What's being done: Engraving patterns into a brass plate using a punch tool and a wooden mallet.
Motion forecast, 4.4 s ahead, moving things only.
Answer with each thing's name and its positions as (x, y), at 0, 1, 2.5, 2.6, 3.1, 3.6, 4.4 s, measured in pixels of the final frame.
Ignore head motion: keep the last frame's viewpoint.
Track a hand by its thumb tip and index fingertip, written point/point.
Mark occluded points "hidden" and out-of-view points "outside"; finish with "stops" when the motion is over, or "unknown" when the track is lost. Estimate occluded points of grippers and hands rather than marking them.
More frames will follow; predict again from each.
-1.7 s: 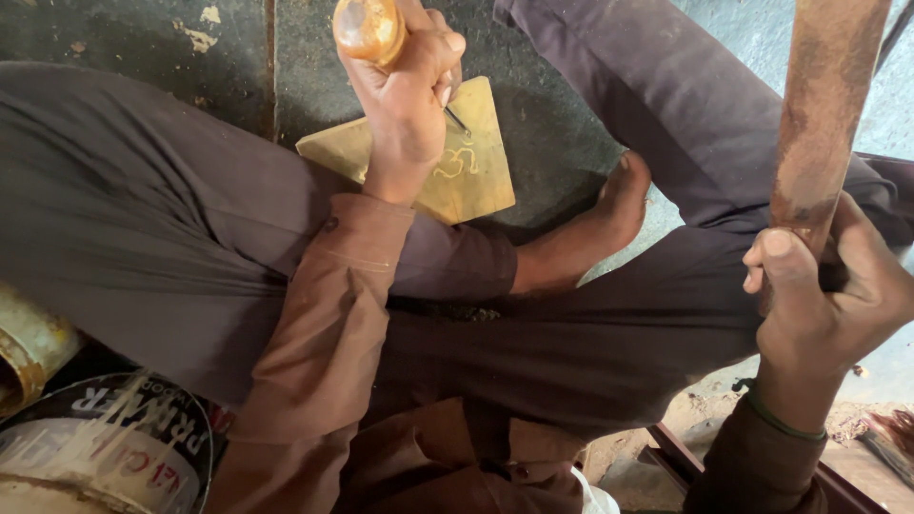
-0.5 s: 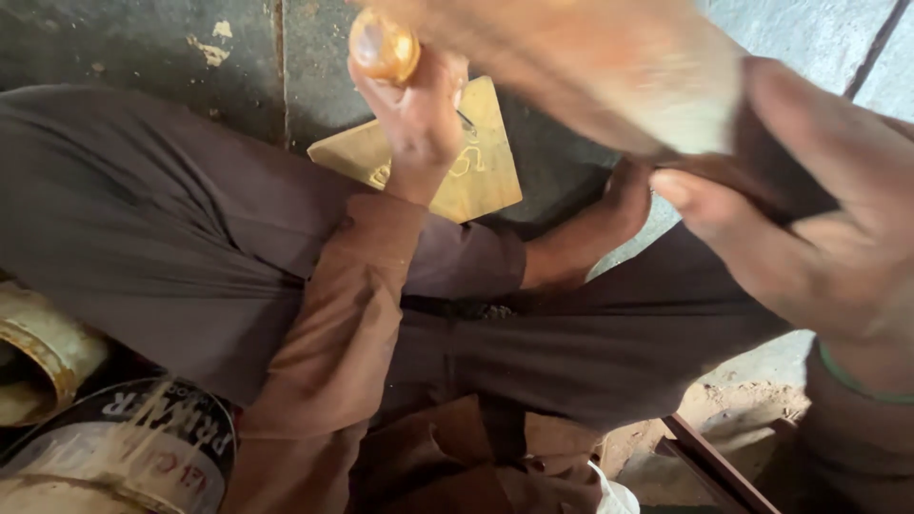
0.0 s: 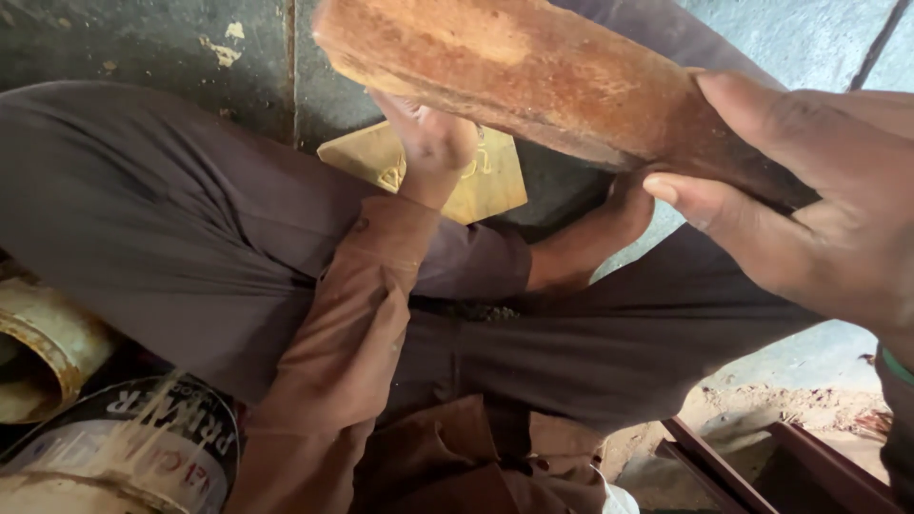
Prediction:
wooden-handled metal punch: (420, 70) (421, 65) (420, 56) (427, 56) (423, 58) (435, 65) (445, 65)
flat wooden mallet: (564, 89) (604, 67) (570, 31) (576, 22) (566, 28) (559, 29) (575, 42)
left hand: (446, 77)/(392, 29) (451, 32)/(448, 31) (451, 31)/(436, 20) (454, 30)/(447, 22) (454, 34)/(448, 34) (468, 37)/(468, 30) (484, 36)/(482, 32)
right hand: (660, 190)/(684, 85) (663, 143)/(689, 53) (654, 112)/outside (656, 110)/(688, 4) (653, 124)/(693, 12) (648, 143)/(684, 27) (663, 140)/(702, 53)

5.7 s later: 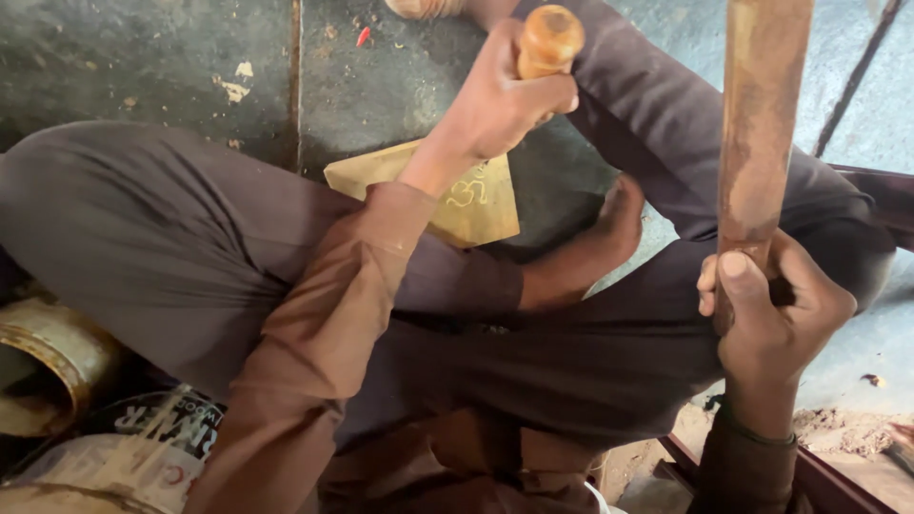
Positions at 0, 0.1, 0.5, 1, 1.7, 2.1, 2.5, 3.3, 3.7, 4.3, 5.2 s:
wooden-handled metal punch: (534, 71) (538, 69) (514, 68) (484, 47) (490, 63) (493, 66) (486, 67) (499, 65) (514, 75) (525, 76) (523, 72)
flat wooden mallet: (757, 136) (754, 137) (735, 140) (722, 146) (710, 142) (704, 141) (702, 141) (733, 118) (718, 95) (662, 99) (662, 89)
left hand: (570, 85)/(555, 72) (573, 82)/(558, 70) (553, 59)/(542, 47) (540, 58)/(519, 48) (534, 59)/(511, 67) (534, 62)/(514, 69) (527, 57)/(513, 71) (538, 61)/(522, 72) (549, 78)/(537, 80) (563, 85)/(560, 72) (558, 75)/(554, 67)
right hand: (734, 250)/(718, 243) (735, 251)/(719, 245) (723, 248)/(712, 236) (715, 248)/(710, 229) (702, 243)/(703, 225) (698, 241)/(695, 229) (697, 243)/(697, 226) (715, 202)/(709, 229) (724, 186)/(726, 181) (746, 192)/(730, 210) (692, 158)/(690, 136)

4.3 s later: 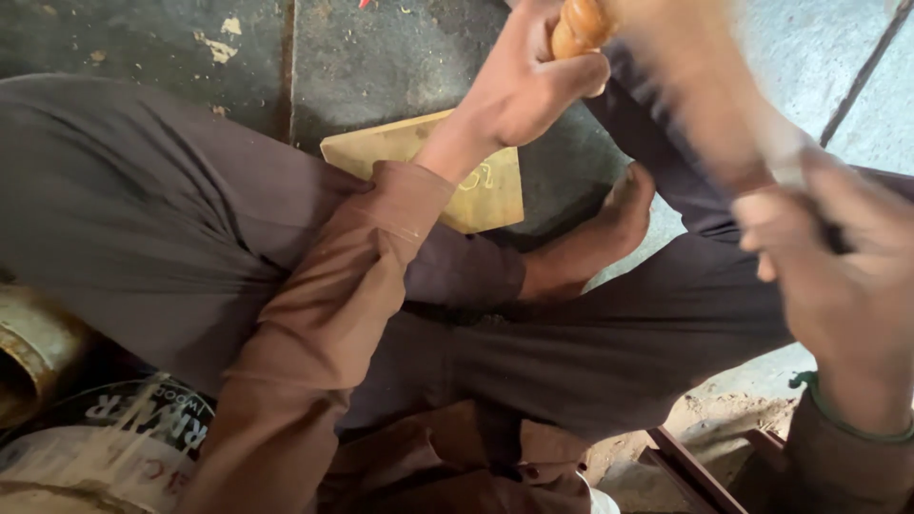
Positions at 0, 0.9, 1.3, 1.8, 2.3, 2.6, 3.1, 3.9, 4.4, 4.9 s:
wooden-handled metal punch: (560, 57) (556, 52) (554, 47) (549, 50) (520, 49) (464, 50) (421, 84) (434, 66) (431, 53) (451, 50)
flat wooden mallet: (707, 93) (722, 83) (704, 82) (712, 82) (839, 86) (849, 89) (854, 100) (835, 102) (790, 50) (715, 47)
left hand: (601, 70)/(599, 55) (596, 59)/(590, 49) (596, 54)/(588, 42) (590, 53)/(581, 49) (559, 56)/(542, 55) (522, 55)/(503, 64) (468, 51)/(455, 73) (479, 39)/(466, 68) (477, 33)/(473, 59) (500, 39)/(487, 57)
right hand: (789, 199)/(766, 216) (749, 162)/(745, 137) (758, 154)/(748, 149) (736, 158)/(733, 161) (806, 172)/(797, 214) (817, 184)/(789, 215) (828, 193)/(801, 204) (809, 193)/(795, 186) (815, 161)/(805, 170) unknown

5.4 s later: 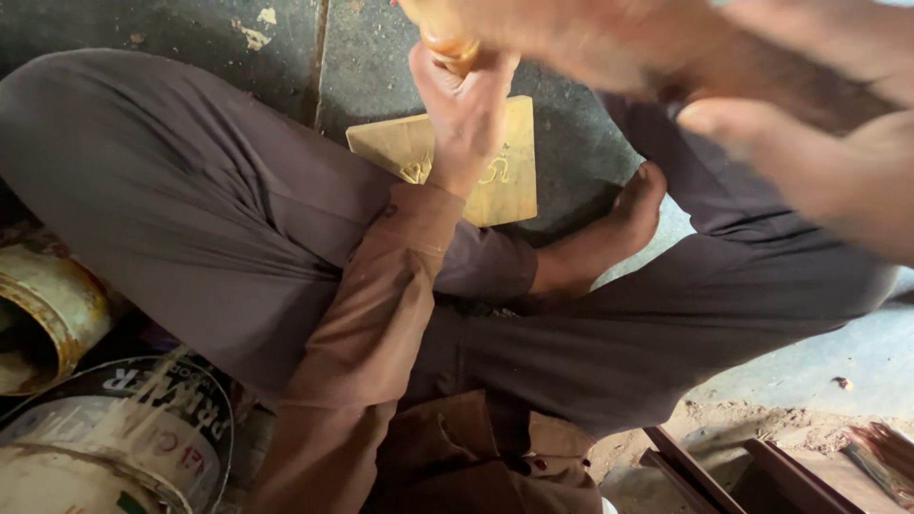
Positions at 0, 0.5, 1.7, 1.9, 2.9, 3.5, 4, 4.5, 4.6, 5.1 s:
wooden-handled metal punch: (460, 63) (463, 59) (454, 74) (448, 69) hidden hidden (504, 37) (557, 39) (572, 40) (585, 51)
flat wooden mallet: (628, 46) (672, 42) (602, 39) (630, 16) (557, 71) (583, 83) (771, 94) (746, 130) (752, 125) (771, 99)
left hand: (511, 37)/(501, 41) (511, 42)/(500, 47) (496, 55)/(484, 64) (489, 56)/(477, 71) (472, 72)/(456, 56) (487, 59)/(461, 33) (552, 35)/(529, 30) (602, 51)/(583, 46) (611, 52)/(593, 41) (617, 56)/(606, 56)
right hand: (701, 123)/(718, 48) (695, 114)/(709, 31) (674, 100)/outside (718, 102)/(717, 42) (646, 151)/(678, 48) (675, 178)/(706, 75) (790, 200)/(797, 173) (772, 223)/(766, 203) (778, 221)/(770, 199) (797, 178)/(785, 168)

